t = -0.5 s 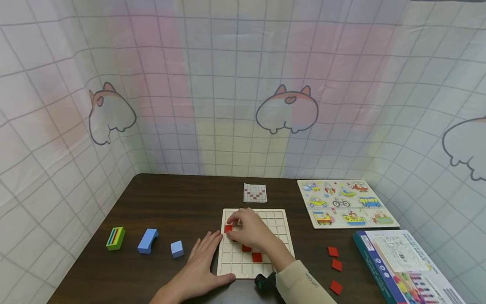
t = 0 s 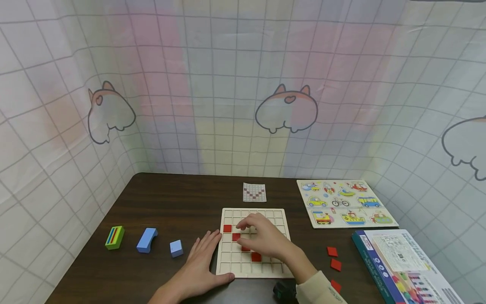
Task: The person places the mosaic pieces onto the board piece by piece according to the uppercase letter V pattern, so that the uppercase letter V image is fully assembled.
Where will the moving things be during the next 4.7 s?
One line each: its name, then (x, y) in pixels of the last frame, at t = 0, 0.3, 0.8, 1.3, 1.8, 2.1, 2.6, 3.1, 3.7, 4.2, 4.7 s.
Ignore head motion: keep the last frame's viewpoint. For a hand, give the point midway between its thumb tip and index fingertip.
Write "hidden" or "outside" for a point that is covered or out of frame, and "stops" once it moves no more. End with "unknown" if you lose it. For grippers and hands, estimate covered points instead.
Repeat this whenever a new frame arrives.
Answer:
right hand: (237, 231) (243, 236) (256, 243) (271, 246) (286, 251) (292, 253) (303, 257) (314, 268) (323, 281) (328, 282) (321, 275)

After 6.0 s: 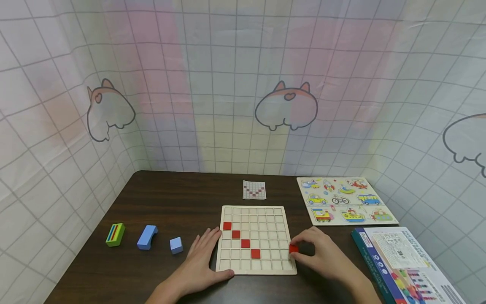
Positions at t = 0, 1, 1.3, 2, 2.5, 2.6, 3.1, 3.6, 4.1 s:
red square mosaic tile: (294, 249) (269, 245) (265, 244) stops
right hand: (288, 246) (264, 243) (261, 241) (260, 241) (266, 240) (269, 240) (282, 241) (296, 243) (308, 246)

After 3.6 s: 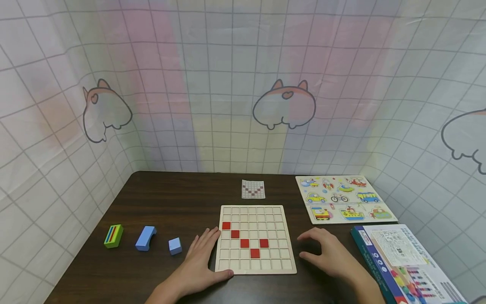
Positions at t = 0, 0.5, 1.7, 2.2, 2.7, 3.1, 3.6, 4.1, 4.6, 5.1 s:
red square mosaic tile: hidden hidden (335, 259) (335, 258) (330, 259) (321, 257) (315, 250) (304, 237) (291, 231) (280, 230)
right hand: (296, 242) (307, 244) (326, 253) (326, 253) (322, 255) (313, 253) (308, 246) (298, 234) (285, 229) (275, 228)

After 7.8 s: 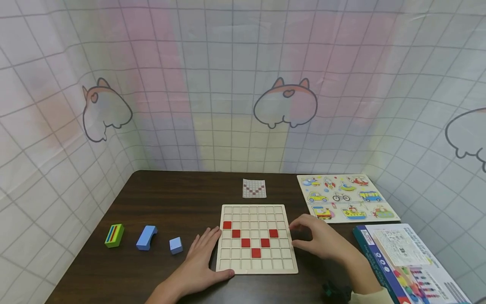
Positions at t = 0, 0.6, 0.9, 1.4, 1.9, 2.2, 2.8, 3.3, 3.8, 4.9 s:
red square mosaic tile: hidden hidden (333, 247) (333, 247) (333, 247) (333, 246) (333, 245) (323, 242) (314, 233) (287, 223)
right hand: (289, 232) (307, 236) (315, 237) (327, 239) (326, 240) (324, 241) (323, 241) (314, 239) (306, 230) (281, 222)

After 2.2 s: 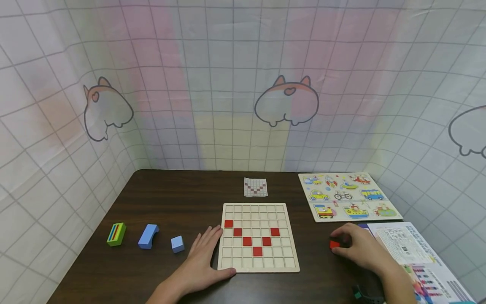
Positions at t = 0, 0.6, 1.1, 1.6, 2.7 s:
red square mosaic tile: (335, 245) (335, 244) (324, 240) (316, 232) (289, 222)
right hand: (326, 239) (325, 240) (315, 238) (308, 229) (282, 220)

